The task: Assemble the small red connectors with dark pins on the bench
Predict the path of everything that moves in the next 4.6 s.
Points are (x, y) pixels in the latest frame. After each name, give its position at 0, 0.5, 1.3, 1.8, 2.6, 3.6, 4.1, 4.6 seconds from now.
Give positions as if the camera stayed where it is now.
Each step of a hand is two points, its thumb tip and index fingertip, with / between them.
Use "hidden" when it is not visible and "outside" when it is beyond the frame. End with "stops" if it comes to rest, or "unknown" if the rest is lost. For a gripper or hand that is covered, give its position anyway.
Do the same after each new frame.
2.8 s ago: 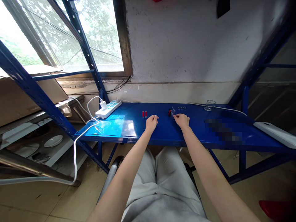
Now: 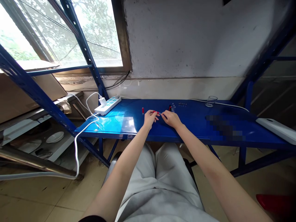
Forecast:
small red connector: (156, 114) (159, 114) (151, 111) (159, 114) (162, 115) (171, 111) stops
right hand: (162, 115)/(162, 115) (163, 113)/(163, 113) (163, 114)/(161, 112) (162, 115)/(160, 114) (161, 117)/(161, 116) (170, 114)/(172, 116) (170, 114)/(172, 116) (175, 115)/(174, 114)

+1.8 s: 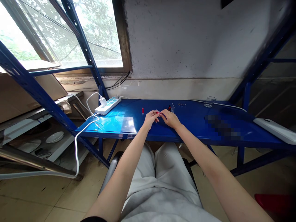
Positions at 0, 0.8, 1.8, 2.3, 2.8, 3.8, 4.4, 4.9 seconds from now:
small red connector: (159, 114) (162, 115) (171, 112) stops
left hand: (160, 114)/(159, 113) (156, 113)/(156, 113) (156, 113)/(157, 114) (157, 113)/(157, 114) (157, 113)/(157, 114) (143, 104)/(145, 107) (145, 106)/(143, 102) (145, 108)/(145, 109)
right hand: (162, 115)/(160, 114) (161, 117)/(160, 117) (170, 114)/(172, 116) (170, 114)/(171, 116) (174, 115)/(174, 114) (172, 113)/(175, 113) (175, 110)/(174, 111) (175, 110)/(174, 112)

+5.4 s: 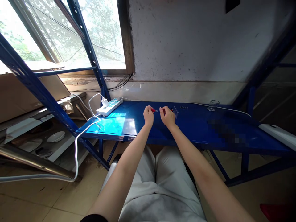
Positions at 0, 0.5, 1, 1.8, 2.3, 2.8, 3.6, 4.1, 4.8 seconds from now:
small red connector: (153, 110) (155, 114) (151, 113) (153, 113) (152, 112) (152, 112) (171, 116) stops
translucent connector sleeve: (156, 111) (157, 114) (158, 112) (157, 113) (156, 112) (156, 111) (176, 116) stops
left hand: (149, 106)/(153, 110) (151, 110)/(154, 114) (147, 110)/(151, 113) (157, 112)/(155, 114) (156, 112)/(156, 113) (155, 112)/(155, 113) (174, 118)/(172, 119) (174, 120)/(170, 120) (170, 118)/(171, 117)
right hand: (161, 109)/(162, 112) (158, 113)/(158, 118) (163, 111)/(162, 116) (158, 114)/(158, 114) (158, 114)/(157, 113) (157, 115)/(157, 114) (176, 119)/(177, 120) stops

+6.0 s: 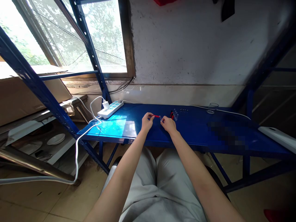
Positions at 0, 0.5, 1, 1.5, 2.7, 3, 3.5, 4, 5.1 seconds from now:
small red connector: (157, 117) (157, 116) (157, 117) (160, 118) (157, 117) (157, 117) (145, 112) stops
left hand: (154, 116)/(153, 116) (154, 116)/(153, 116) (154, 116)/(154, 116) (158, 118)/(160, 116) (159, 119)/(158, 119) (160, 119)/(158, 121) (146, 115)/(145, 116) (146, 116)/(145, 116) (172, 121)/(174, 115)
right hand: (162, 121)/(162, 122) (162, 122)/(163, 122) (162, 122)/(163, 122) (162, 121)/(163, 121) (159, 120)/(159, 121) (160, 120)/(160, 121) (161, 119)/(160, 120) (161, 119)/(160, 120) (181, 120)/(179, 121)

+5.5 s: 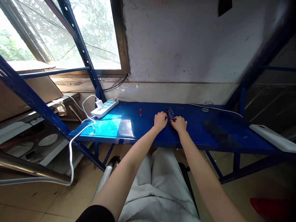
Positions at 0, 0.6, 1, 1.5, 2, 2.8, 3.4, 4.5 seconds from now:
small red connector: (166, 117) (156, 118) (153, 118) (153, 118) (153, 118) (153, 118) (152, 118) (151, 115)
translucent connector sleeve: hidden (172, 115) (171, 117) (171, 117) (170, 118) (166, 117) (157, 118) (157, 115)
left hand: (167, 118)/(167, 118) (155, 117)/(155, 118) (152, 118)/(151, 118) (152, 118)/(151, 118) (151, 118)/(151, 118) (151, 118)/(151, 118) (150, 117)/(149, 117) (149, 116)/(150, 114)
right hand: (172, 120)/(173, 120) (171, 119)/(173, 120) (171, 119)/(172, 120) (172, 121)/(173, 123) (172, 121)/(173, 123) (165, 117)/(166, 117) (159, 115)/(160, 117) (161, 114)/(161, 115)

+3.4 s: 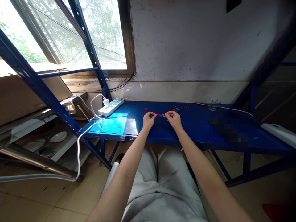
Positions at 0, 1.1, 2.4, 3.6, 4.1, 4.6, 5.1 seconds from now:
small red connector: (158, 115) (157, 112) (158, 115) (158, 112) (151, 111) stops
left hand: (156, 115)/(155, 115) (155, 113)/(156, 112) (156, 112)/(156, 114) (142, 111)/(146, 113) (140, 112)/(144, 114) (141, 112)/(144, 114) (143, 111)/(147, 114)
right hand: (165, 113)/(166, 115) (168, 112)/(167, 112) (162, 117)/(162, 118) (157, 116)/(158, 115) (150, 114)/(151, 113) (149, 114)/(149, 114) (156, 109)/(155, 108)

